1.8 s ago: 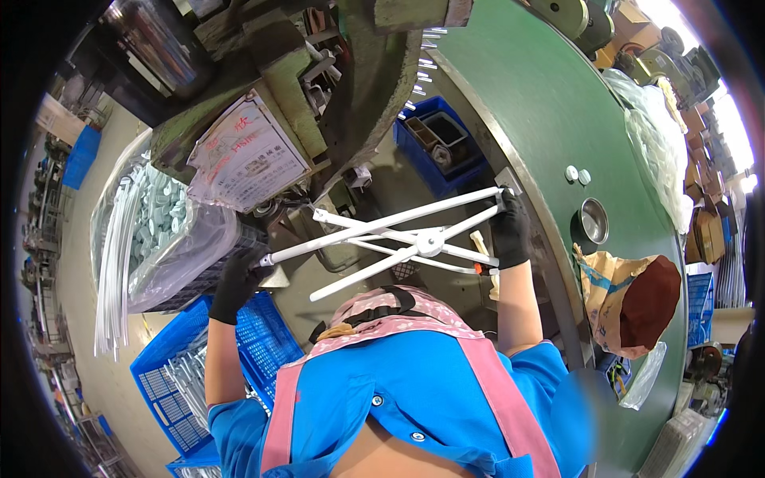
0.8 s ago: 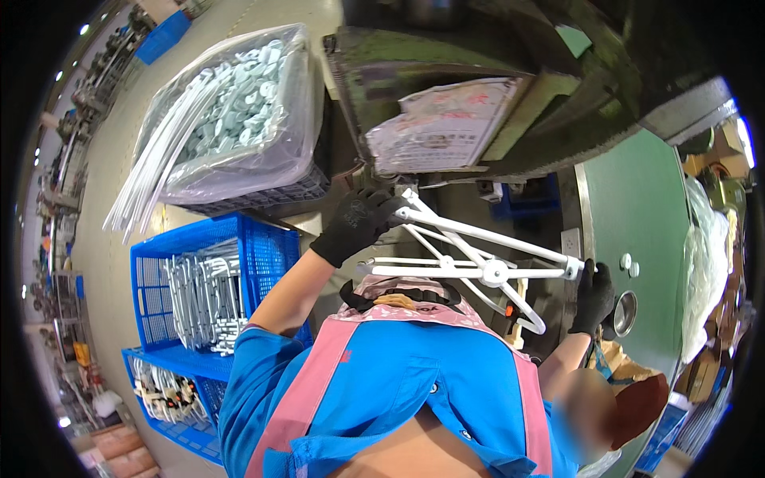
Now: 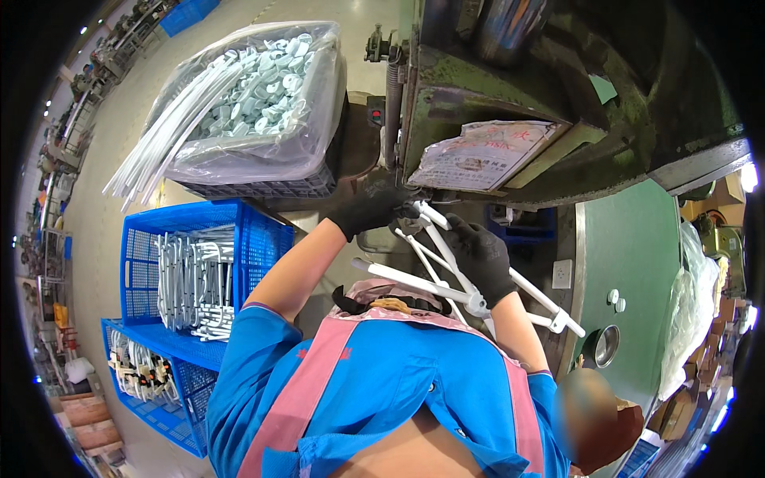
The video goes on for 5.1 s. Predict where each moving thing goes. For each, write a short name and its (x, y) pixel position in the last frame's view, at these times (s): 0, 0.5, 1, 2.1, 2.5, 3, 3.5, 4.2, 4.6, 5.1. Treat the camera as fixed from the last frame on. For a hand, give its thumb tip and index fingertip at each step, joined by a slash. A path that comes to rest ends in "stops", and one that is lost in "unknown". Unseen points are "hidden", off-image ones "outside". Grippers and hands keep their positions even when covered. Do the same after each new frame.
white folding tube frame assembly: (466, 281) (455, 283) (452, 271) (414, 271) (390, 343) (334, 428) outside outside outside outside
left hand: (407, 210)/(417, 199) (404, 222)/(426, 201) (398, 202)/(419, 179) (347, 236)/(343, 205) (381, 378)/(370, 353) (391, 459)/(377, 457) outside outside outside outside
right hand: (452, 238)/(449, 219) (447, 250)/(459, 224) (479, 314)/(494, 282) (456, 311)/(461, 279) (431, 349)/(406, 338) (380, 428)/(371, 418) outside outside outside/(322, 476) (349, 477)/(343, 473)

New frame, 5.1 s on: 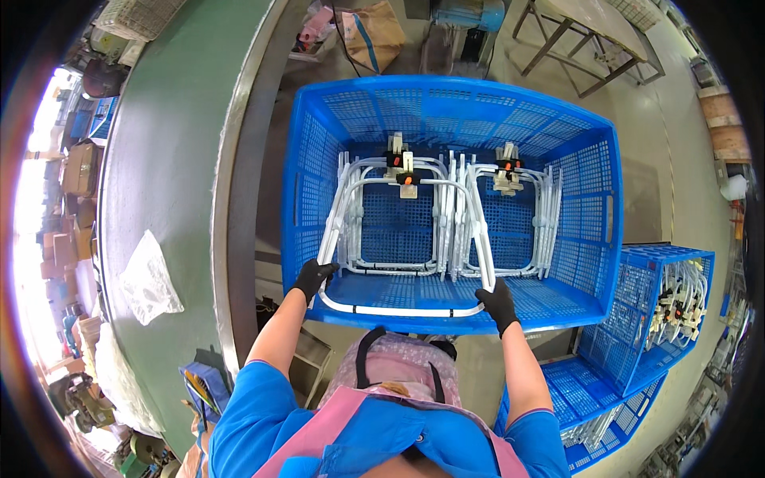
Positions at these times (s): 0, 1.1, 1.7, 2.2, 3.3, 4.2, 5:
white folding tube frame assembly: (404, 239) (414, 217) (414, 217) (414, 217) hidden hidden hidden
white U-shaped tube with black and orange clamp: hidden hidden hidden hidden (644, 311) (653, 364) (646, 377)
white U-shaped tube with end brackets: hidden hidden hidden hidden hidden (551, 414) (533, 442)
left hand: (338, 266)/(332, 273) (365, 300)/(358, 297) (472, 329)/(466, 321) (576, 337)/(575, 329) (625, 334)/(635, 320) (653, 373)/(652, 369) (642, 392)/(646, 390)
right hand: (478, 293)/(486, 286) (499, 339)/(509, 329) (514, 433)/(518, 430) (532, 432)/(530, 431) (570, 404)/(566, 409) (555, 404)/(548, 404) (525, 433)/(520, 439)

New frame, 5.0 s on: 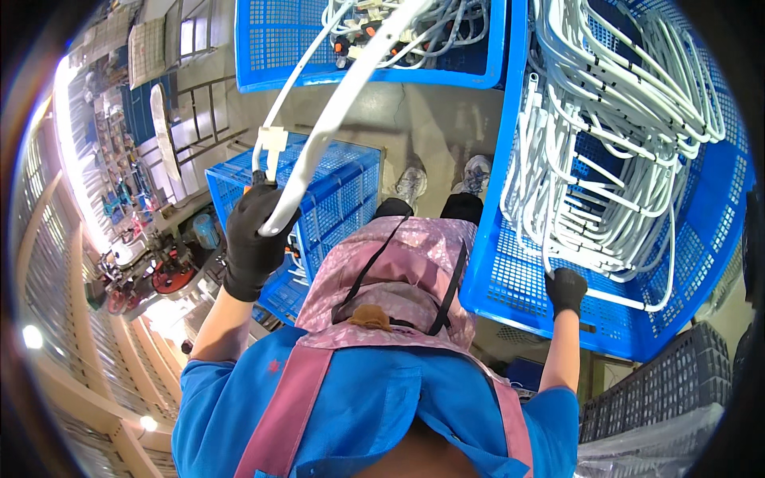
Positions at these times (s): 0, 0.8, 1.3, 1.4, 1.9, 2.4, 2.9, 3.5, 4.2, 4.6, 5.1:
white U-shaped tube with black and orange clamp: (317, 131) (241, 191) (247, 327) (264, 370) (380, 466) (459, 465) (512, 460) (536, 452) (536, 445) (529, 448) (503, 453)
white U-shaped tube with end brackets: (598, 257) (554, 392) (481, 450) (477, 446) (440, 427) (457, 427) (495, 442) (527, 450) (529, 444) (523, 447) (494, 450)
round pale plastic joint cap: hidden hidden hidden hidden hidden hidden hidden hidden hidden (650, 459) outside
left hand: (291, 216)/(289, 198) (256, 244)/(254, 241) (254, 337)/(252, 330) (269, 370)/(267, 368) (363, 447)/(378, 455) (454, 457)/(469, 457) (522, 475)/(526, 474) (629, 446)/(636, 445) (647, 440)/(657, 440) (650, 448)/(661, 446) outside
right hand: (547, 271)/(556, 279) (492, 476)/(500, 475) outside outside (422, 464)/(426, 466) (440, 452)/(440, 455) (473, 452)/(478, 454) (491, 463)/(495, 464) (490, 455)/(495, 457) (487, 457)/(490, 457) (472, 459)/(476, 459)

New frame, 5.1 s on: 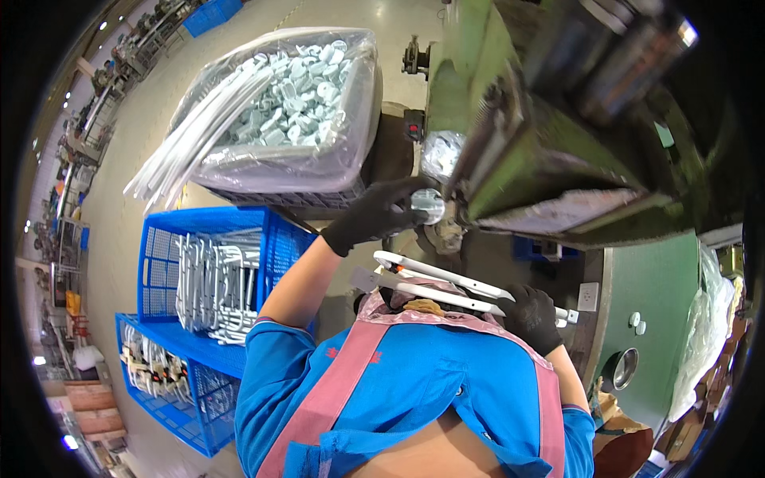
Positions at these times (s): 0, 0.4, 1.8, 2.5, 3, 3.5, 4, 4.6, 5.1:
white U-shaped tube with black and orange clamp: (442, 274) (469, 293) (425, 225) (431, 229) stops
white U-shaped tube with end brackets: (436, 296) (460, 315) (424, 258) (473, 275) (461, 237) (462, 231) (466, 234) (459, 231) (457, 231)
round pale plastic joint cap: (428, 207) (463, 233) (459, 239) (459, 239) (459, 239) (459, 239) (459, 239) (459, 239) hidden
left hand: (421, 218)/(423, 186) (453, 242)/(461, 215) (369, 236)/(366, 218) (368, 241)/(370, 228) (369, 242)/(366, 227) (365, 243)/(364, 227) (369, 239)/(367, 222) (440, 318)/(447, 308) (397, 256)/(426, 249)
right hand: (503, 312)/(502, 305) (529, 321)/(522, 313) (503, 253)/(492, 241) (528, 281)/(523, 270) (498, 252)/(492, 231) (499, 249)/(494, 231) (496, 285)/(494, 246) (484, 284)/(484, 248) (483, 280)/(481, 244)

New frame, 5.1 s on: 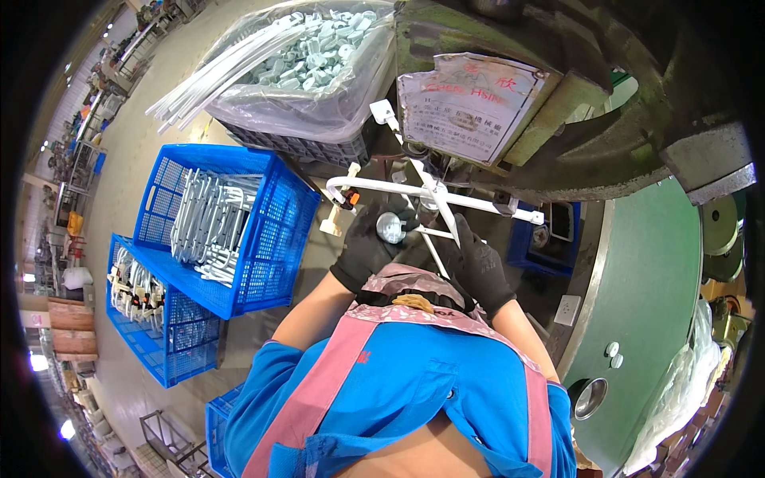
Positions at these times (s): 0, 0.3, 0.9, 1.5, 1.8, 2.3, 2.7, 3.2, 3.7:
white U-shaped tube with black and orange clamp: (406, 191) (405, 192) (411, 193) (414, 197) (422, 198) (421, 196) (419, 198) (373, 230) (360, 231)
white U-shaped tube with end brackets: (436, 197) (438, 200) (447, 215) (450, 213) (449, 211) (446, 209) (437, 203) (375, 243) (356, 247)
round pale plastic joint cap: (391, 227) (420, 186) (440, 200) (441, 199) (444, 203) (443, 206) (435, 201) (352, 236) (331, 245)
left hand: (370, 205)/(402, 206) (433, 205)/(430, 171) (447, 217)/(442, 190) (428, 206)/(444, 173) (412, 207)/(427, 165) (412, 201)/(429, 163) (400, 205)/(414, 164) (332, 250)/(328, 222) (317, 263)/(305, 237)
right hand: (454, 253)/(459, 214) (456, 254)/(459, 211) (456, 256)/(460, 217) (461, 263)/(471, 240) (469, 267)/(478, 255) (470, 264)/(480, 257) (469, 258)/(488, 246) (479, 208)/(475, 213) (451, 203)/(447, 194)

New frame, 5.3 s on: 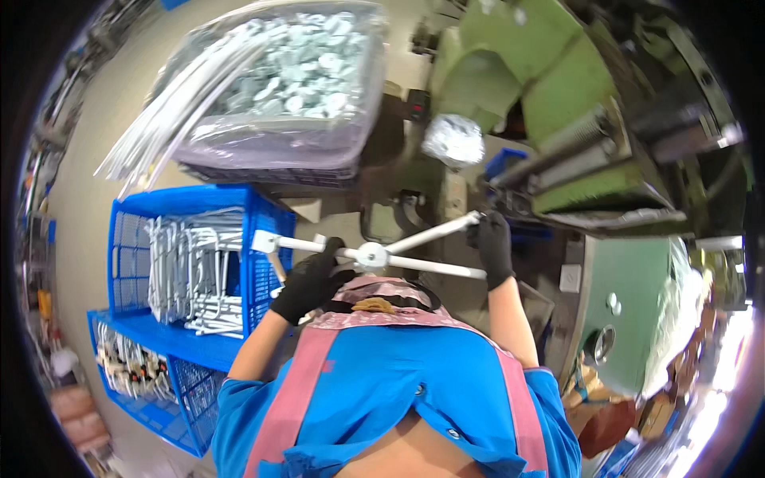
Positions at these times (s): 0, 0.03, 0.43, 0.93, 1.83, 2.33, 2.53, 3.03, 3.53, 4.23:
white U-shaped tube with black and orange clamp: (394, 249) (393, 249) (361, 259) (353, 260) (380, 253) (387, 242) (384, 241) (386, 243) (387, 248) (380, 251)
white U-shaped tube with end brackets: (394, 261) (390, 261) (382, 251) (373, 252) (386, 259) (385, 256) (379, 251) (382, 254) (382, 260) (376, 266)
round pale plastic joint cap: (372, 257) (372, 257) (384, 250) (375, 252) (372, 256) (364, 247) (363, 243) (365, 248) (365, 255) (358, 257)
long white tube: hidden hidden (207, 103) (232, 111) (356, 241) (413, 226) (412, 228) (404, 239) (397, 234) (369, 219)
left hand: (348, 280)/(341, 250) (347, 280)/(342, 250) (197, 158)/(193, 142) (181, 196)/(176, 185) (239, 196)/(236, 188) (251, 211)/(254, 202) (253, 211)/(258, 198) (258, 206)/(264, 192) (253, 205)/(275, 203) (255, 208)/(253, 208)
right hand: (482, 217)/(475, 220) (482, 218)/(474, 218) (496, 220)/(487, 221) (479, 252)/(478, 242) (468, 274)/(469, 259) (515, 285)/(523, 272) (513, 282)/(521, 269) (511, 282)/(519, 265) (503, 266)/(504, 254) (469, 238)/(470, 222)

